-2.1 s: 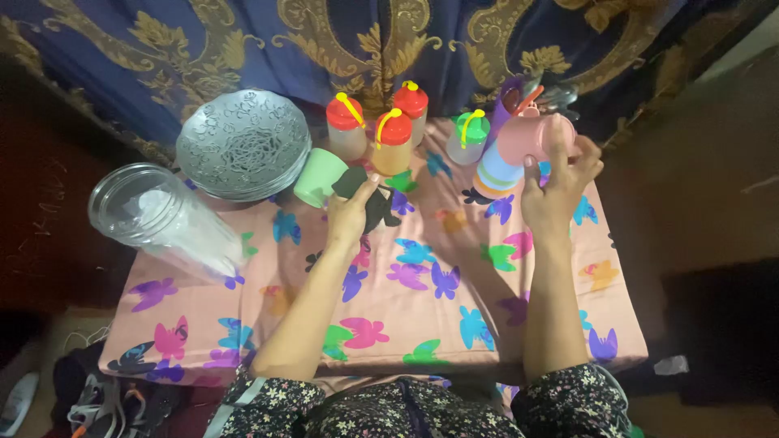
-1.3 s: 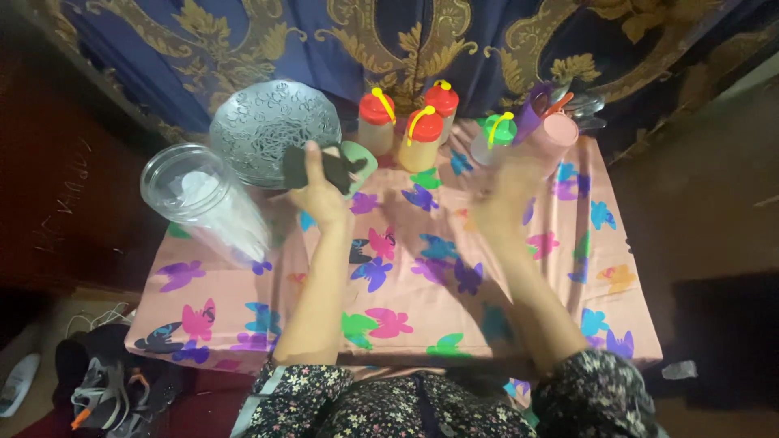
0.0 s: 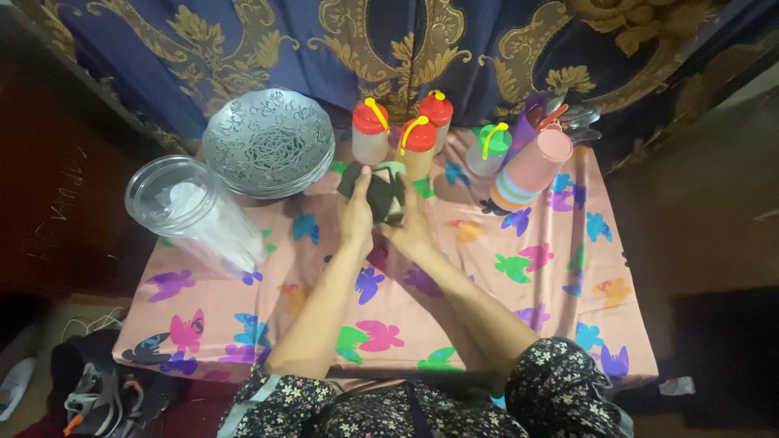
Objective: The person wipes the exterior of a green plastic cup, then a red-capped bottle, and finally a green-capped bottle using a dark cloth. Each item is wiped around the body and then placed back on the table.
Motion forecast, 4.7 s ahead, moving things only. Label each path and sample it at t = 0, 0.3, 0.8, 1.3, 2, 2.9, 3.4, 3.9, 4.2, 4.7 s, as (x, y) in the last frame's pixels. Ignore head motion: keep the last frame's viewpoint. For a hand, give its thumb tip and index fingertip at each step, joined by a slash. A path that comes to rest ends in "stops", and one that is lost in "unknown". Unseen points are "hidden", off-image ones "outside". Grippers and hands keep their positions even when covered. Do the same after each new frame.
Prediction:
green plastic cup: (391, 185) (396, 187) (421, 184) (424, 191) (424, 189) (411, 209) (419, 219) (411, 218) (415, 215) (418, 211)
dark cloth: (371, 191) (357, 186) (358, 177) (365, 176) (371, 187) (383, 197) (390, 201) (386, 205) (384, 200) (418, 219)
left hand: (370, 166)/(365, 171) (342, 158)/(347, 163) (360, 156)/(350, 160) (360, 161)/(354, 161) (351, 167)/(368, 179) (400, 174)/(392, 201) (413, 185)/(397, 205) (402, 179)/(398, 194) (399, 183)/(394, 201) (445, 222)/(421, 214)
right hand: (374, 227)/(400, 174) (405, 216)/(412, 181) (414, 198)/(437, 167) (423, 209)/(430, 167) (421, 204)/(434, 169) (396, 222)/(407, 190) (424, 197)/(421, 203) (397, 226)/(408, 200) (412, 211)/(413, 200) (433, 193)/(432, 221)

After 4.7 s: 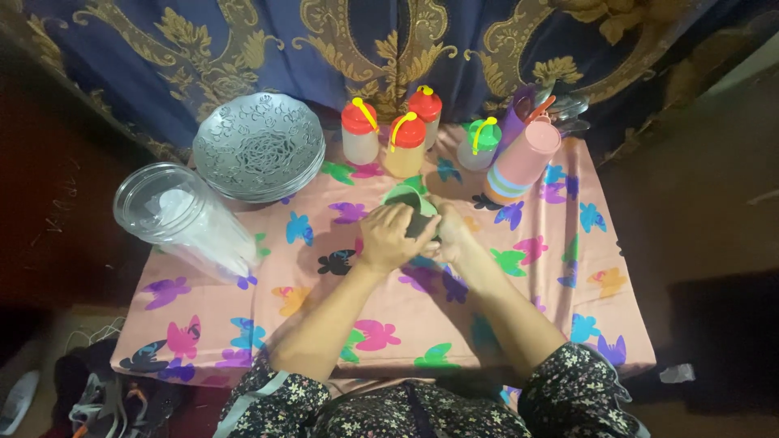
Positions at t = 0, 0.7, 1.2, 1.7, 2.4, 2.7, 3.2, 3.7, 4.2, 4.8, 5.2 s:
green plastic cup: (410, 207) (407, 213) (410, 209) (403, 217) (416, 210) (415, 208) (414, 211) (405, 201) (398, 201) (405, 203) (395, 199)
dark cloth: (410, 215) (379, 200) (412, 216) (382, 205) (413, 212) (417, 215) (389, 203) (384, 204) (365, 192) (382, 203) (363, 191)
left hand: (437, 217)/(413, 211) (395, 181)/(391, 203) (436, 219)/(414, 213) (396, 180)/(393, 201) (431, 205)/(408, 203) (442, 222)/(419, 215) (400, 183)/(400, 204) (410, 196)/(391, 204) (375, 171)/(377, 193) (403, 193)/(387, 205) (378, 169)/(376, 194)
right hand: (424, 188)/(425, 217) (416, 207)/(412, 198) (424, 193)/(424, 220) (398, 225)/(401, 200) (433, 187)/(427, 207) (427, 191)/(432, 210) (426, 208)/(421, 190) (424, 187)/(412, 211) (385, 225)/(397, 181) (416, 191)/(408, 202) (395, 216)/(383, 199)

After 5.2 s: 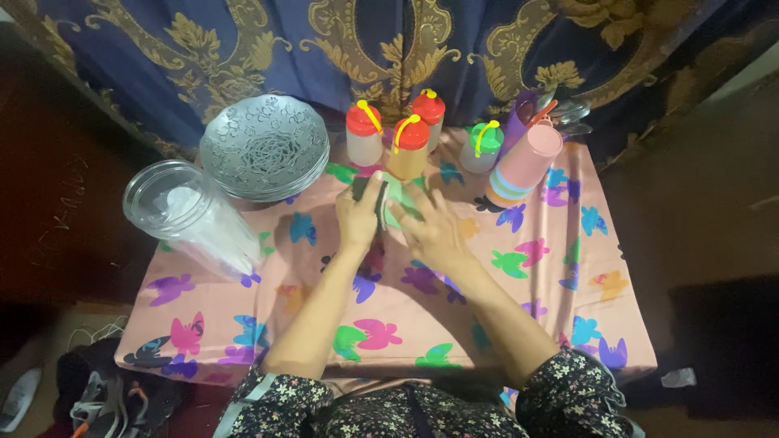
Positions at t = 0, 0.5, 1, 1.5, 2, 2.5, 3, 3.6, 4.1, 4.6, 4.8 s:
green plastic cup: (399, 203) (410, 205) (401, 207) (407, 204) (400, 204) (406, 206) (402, 207) (408, 205) (410, 211) (412, 200) (425, 194)
dark cloth: (368, 195) (385, 210) (369, 197) (382, 209) (367, 195) (378, 208) (369, 199) (378, 207) (377, 203) (381, 211) (358, 194)
left hand: (383, 173)/(380, 198) (406, 198)/(392, 212) (382, 177)/(378, 203) (401, 196)/(390, 211) (380, 175)/(378, 198) (397, 191)/(386, 211) (382, 179)/(381, 200) (395, 196)/(383, 203) (389, 186)/(386, 206) (376, 174)/(383, 196) (346, 169)/(363, 184)
right hand: (399, 220)/(388, 203) (426, 195)/(413, 209) (395, 224)/(397, 191) (426, 192)/(408, 210) (399, 223)/(390, 200) (417, 198)/(400, 204) (400, 228)/(390, 199) (417, 200)/(413, 184) (392, 232)/(406, 194) (397, 222)/(419, 186) (419, 210)/(442, 177)

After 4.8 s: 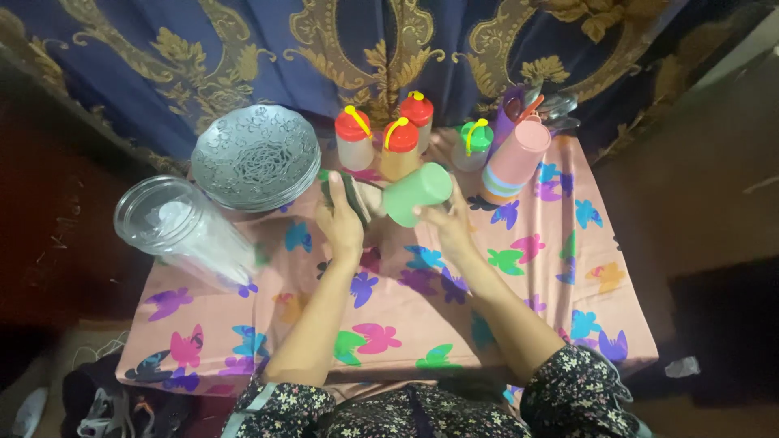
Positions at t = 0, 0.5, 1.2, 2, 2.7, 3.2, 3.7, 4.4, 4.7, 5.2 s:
green plastic cup: (416, 193) (397, 204) (402, 198) (395, 211) (392, 218) (407, 219) (422, 220) (418, 244) (421, 242) (423, 224)
dark cloth: (349, 198) (394, 237) (400, 228) (384, 222) (365, 218) (392, 206) (405, 211) (393, 253) (394, 255) (418, 230)
left hand: (335, 174)/(354, 188) (370, 192)/(372, 189) (387, 209)/(369, 180) (376, 209)/(358, 176) (346, 203)/(332, 191) (412, 231)/(414, 204) (430, 218)/(411, 187) (406, 275)/(413, 251) (407, 266)/(413, 248) (430, 260)/(416, 210)
right hand: (412, 210)/(432, 176) (387, 228)/(406, 187) (404, 208)/(411, 181) (413, 197)/(413, 201) (392, 220)/(406, 206) (420, 203)/(417, 198) (424, 196)/(425, 194) (406, 241)/(407, 224) (414, 236)/(409, 221) (421, 211)/(426, 203)

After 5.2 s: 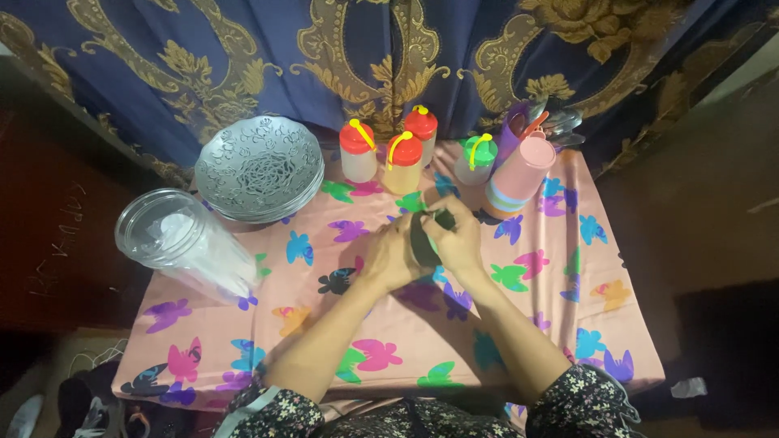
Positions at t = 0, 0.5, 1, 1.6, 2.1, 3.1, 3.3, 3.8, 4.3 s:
green plastic cup: (426, 235) (428, 239) (444, 256) (442, 246) (444, 232) (425, 242) (430, 240) (429, 240) (415, 246)
dark cloth: (421, 241) (422, 245) (412, 273) (421, 263) (422, 241) (398, 238) (404, 232) (404, 234) (393, 242)
left hand: (432, 271)/(419, 221) (437, 261)/(424, 228) (422, 269)/(432, 268) (439, 282)/(435, 255) (438, 263)/(410, 206) (412, 221)/(412, 211) (428, 244)/(413, 210) (424, 233)/(417, 215) (414, 215)/(412, 225)
right hand: (424, 222)/(429, 214) (419, 227)/(423, 219) (441, 237)/(432, 226) (431, 235)/(428, 224) (452, 209)/(448, 207) (435, 237)/(425, 226) (445, 217)/(437, 216) (438, 223)/(429, 221) (406, 263)/(404, 244)

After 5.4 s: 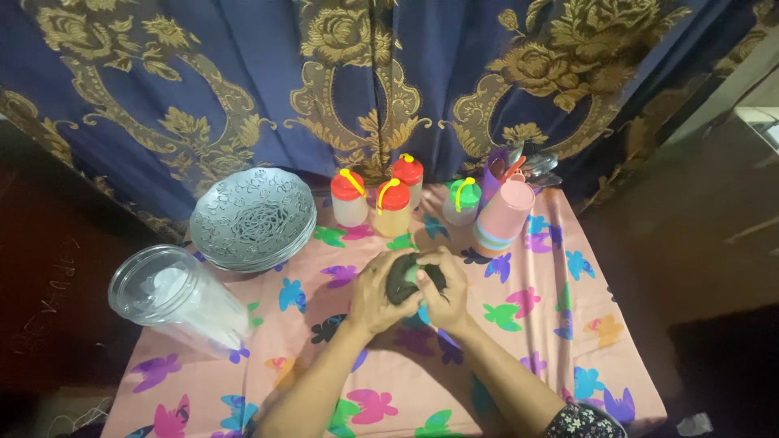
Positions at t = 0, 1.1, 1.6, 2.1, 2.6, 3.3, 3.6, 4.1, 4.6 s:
green plastic cup: (414, 276) (425, 277) (398, 299) (424, 282) (414, 269) (389, 268) (390, 272) (401, 271) (386, 287)
dark cloth: (403, 279) (413, 288) (385, 284) (409, 289) (396, 293) (353, 268) (351, 265) (400, 285) (360, 268)
left hand: (424, 293)/(413, 251) (436, 292)/(414, 257) (406, 257)/(403, 268) (438, 292)/(425, 263) (431, 297)/(382, 259) (360, 243)/(354, 244) (363, 244)/(349, 243) (427, 298)/(407, 264) (380, 254)/(372, 264)
right hand: (416, 269)/(413, 262) (428, 251)/(426, 257) (396, 295)/(398, 276) (448, 239)/(434, 253) (440, 294)/(442, 248) (393, 291)/(401, 253) (392, 281)/(404, 257) (417, 245)/(412, 286) (373, 301)/(376, 277)

